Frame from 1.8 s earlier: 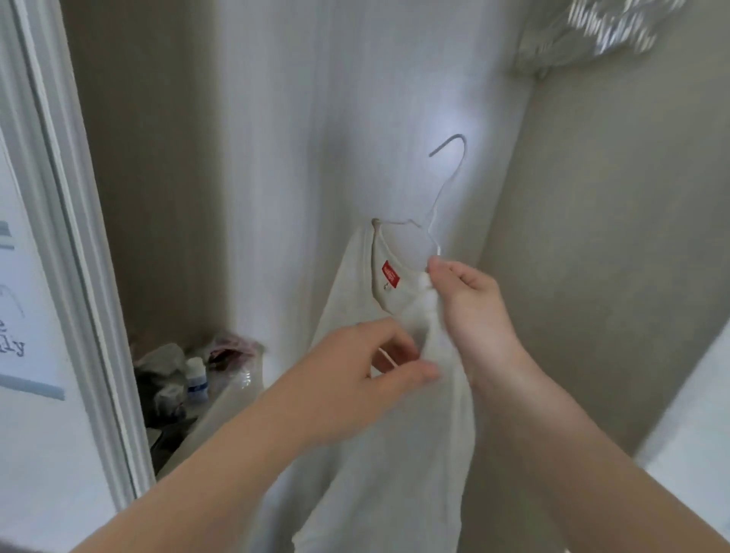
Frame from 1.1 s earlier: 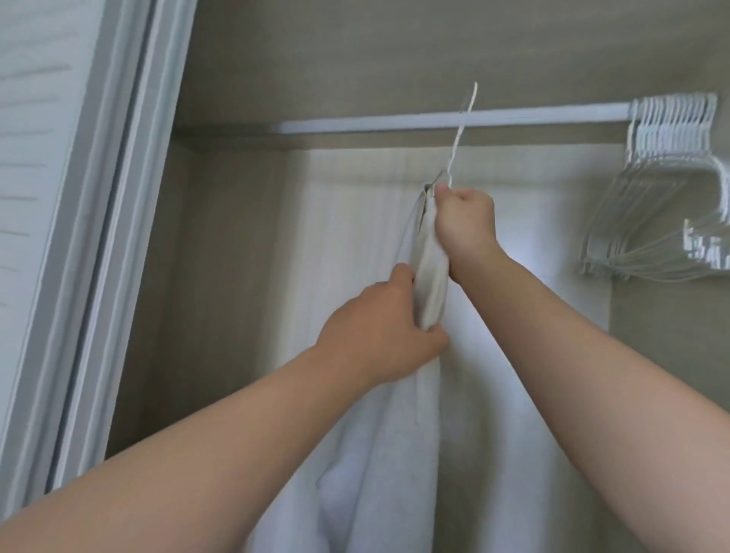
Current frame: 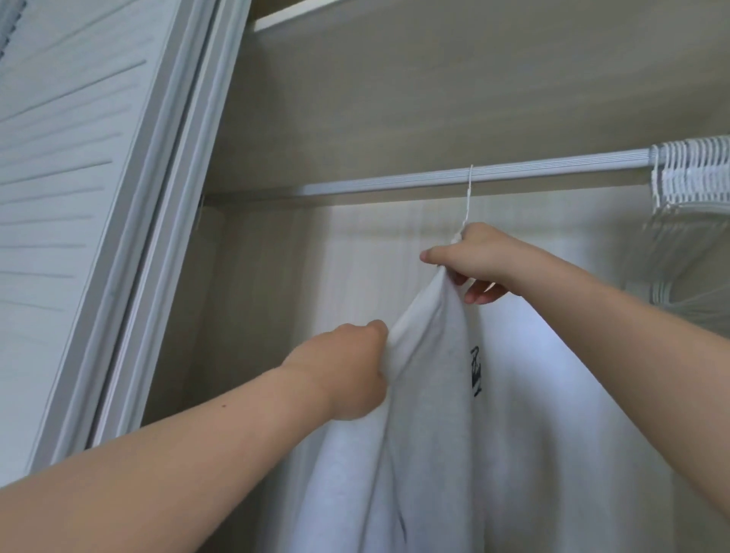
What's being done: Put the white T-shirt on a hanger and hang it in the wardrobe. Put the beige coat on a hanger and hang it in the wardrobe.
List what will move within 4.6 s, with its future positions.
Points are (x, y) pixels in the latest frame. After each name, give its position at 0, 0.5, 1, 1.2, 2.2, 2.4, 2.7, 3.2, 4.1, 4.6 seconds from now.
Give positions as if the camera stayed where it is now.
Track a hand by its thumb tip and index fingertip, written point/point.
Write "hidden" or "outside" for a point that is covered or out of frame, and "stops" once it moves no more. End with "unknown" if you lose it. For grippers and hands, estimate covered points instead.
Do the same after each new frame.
white T-shirt: (416, 428) (420, 445) (323, 460) (283, 443) (156, 417) (179, 403) (210, 401) (170, 538) hidden hidden
white wire hanger: (467, 219) (456, 213) (360, 219) (315, 224) (216, 235) (219, 234) (223, 235) (223, 235) hidden hidden
left hand: (370, 364)/(368, 357) (324, 398)/(332, 378) (248, 396)/(254, 378) (223, 382)/(234, 358) (172, 338)/(182, 316) (171, 338)/(177, 331) (208, 339)/(206, 310) (36, 462)/(26, 334) unknown
right hand: (422, 257)/(454, 266) (401, 257)/(412, 279) (336, 258)/(341, 268) (312, 259)/(312, 268) (201, 256)/(199, 267) (200, 257)/(203, 253) (238, 287)/(241, 266) (138, 397)/(162, 310) unknown

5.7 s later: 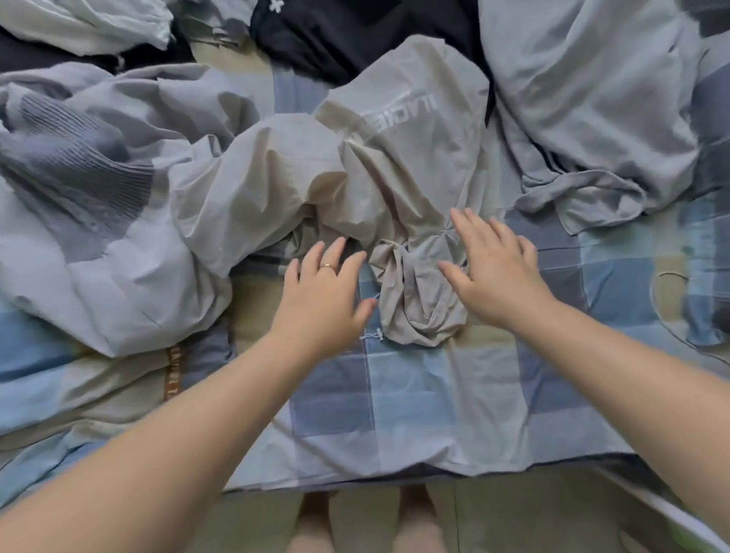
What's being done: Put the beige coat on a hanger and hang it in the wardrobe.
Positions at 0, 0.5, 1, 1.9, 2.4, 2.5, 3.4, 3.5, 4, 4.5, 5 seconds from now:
beige zip coat: (371, 182) (382, 190) (387, 213) (403, 357) (406, 372) (405, 361) (471, 359) (726, 386) hidden hidden hidden
left hand: (372, 295)/(358, 247) (362, 158)/(354, 110) (366, 214)/(372, 201) (404, 452)/(397, 440) (381, 302)/(355, 271) (386, 281)/(357, 257) (392, 195)/(402, 177) outside unknown
right hand: (442, 258)/(455, 208) (393, 167)/(395, 110) (402, 191)/(395, 184) (440, 439)/(433, 420) (411, 294)/(423, 249) (404, 272)/(424, 219) outside unknown

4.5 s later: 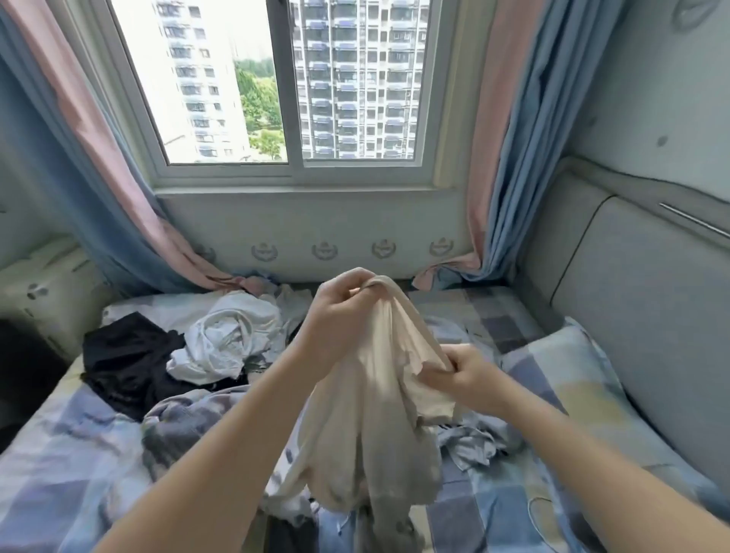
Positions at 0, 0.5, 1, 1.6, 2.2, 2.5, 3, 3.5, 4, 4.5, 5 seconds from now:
beige zip coat: (371, 410) (408, 490) (407, 507) (391, 466) (416, 516) (402, 479) (453, 500) (412, 490) (394, 500) (484, 524) (438, 509)
left hand: (380, 288)/(382, 301) (391, 405)/(374, 370) (399, 395)/(392, 417) (352, 332)/(362, 350) (417, 396)/(412, 413) (370, 349)/(374, 367) (479, 454)/(459, 432) (390, 368)/(406, 378) (374, 350)/(385, 363) (459, 466)/(448, 431) (372, 372)/(376, 384)
right hand: (418, 376)/(444, 383) (455, 421)/(461, 434) (430, 442)/(452, 452) (458, 432)/(455, 427) (445, 454)/(460, 454) (471, 429)/(471, 448) (492, 343)/(470, 355) (487, 384)/(492, 363) (443, 480)/(454, 494) (464, 396)/(471, 408) (469, 493)/(471, 505)

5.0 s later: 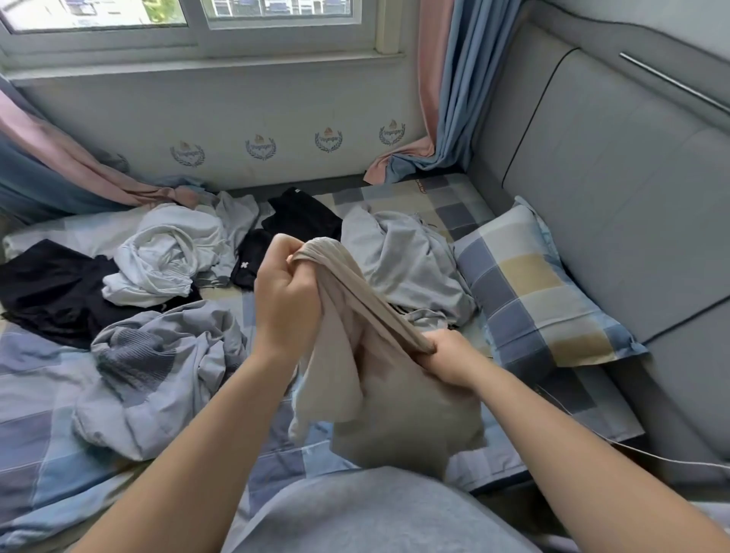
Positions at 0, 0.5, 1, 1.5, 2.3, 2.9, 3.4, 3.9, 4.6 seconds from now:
beige zip coat: (382, 376) (397, 388) (379, 376) (385, 394) (372, 405) (376, 393) (380, 443) (323, 477) outside
left hand: (301, 257)/(306, 268) (385, 352)/(376, 309) (328, 310)/(340, 308) (374, 333)/(382, 382) (314, 343)/(320, 347) (287, 383)/(302, 362) (304, 413)/(297, 432) (274, 383)/(286, 417) outside
right hand: (415, 359)/(416, 368) (411, 320)/(393, 315) (442, 326)/(435, 330) (418, 307)/(412, 297) (430, 423)/(436, 431) (472, 366)/(452, 362) (436, 420)/(421, 436) (388, 540)/(391, 526) outside

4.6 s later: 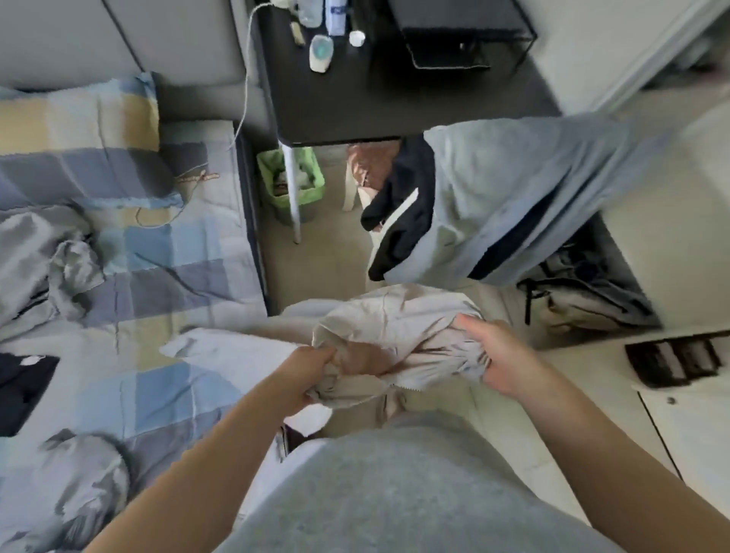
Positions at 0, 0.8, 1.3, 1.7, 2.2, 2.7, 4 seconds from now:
beige zip coat: (382, 342) outside outside outside outside outside outside
left hand: (332, 349)/(339, 364) outside outside outside unknown
right hand: (454, 320)/(446, 328) outside outside unknown

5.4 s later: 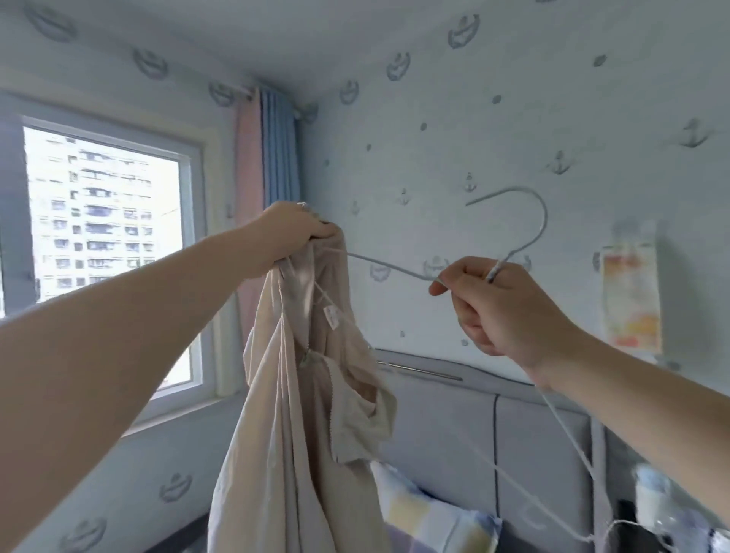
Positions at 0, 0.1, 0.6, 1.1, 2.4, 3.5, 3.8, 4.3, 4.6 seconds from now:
beige zip coat: (302, 410) (253, 432) outside outside outside outside outside outside outside
white wire hanger: (468, 331) (406, 353) outside outside outside outside outside outside outside
left hand: (331, 225)/(324, 222) (301, 257)/(286, 266) outside outside outside outside outside outside outside
right hand: (449, 273)/(439, 296) (392, 301)/(382, 323) outside outside outside outside outside outside outside

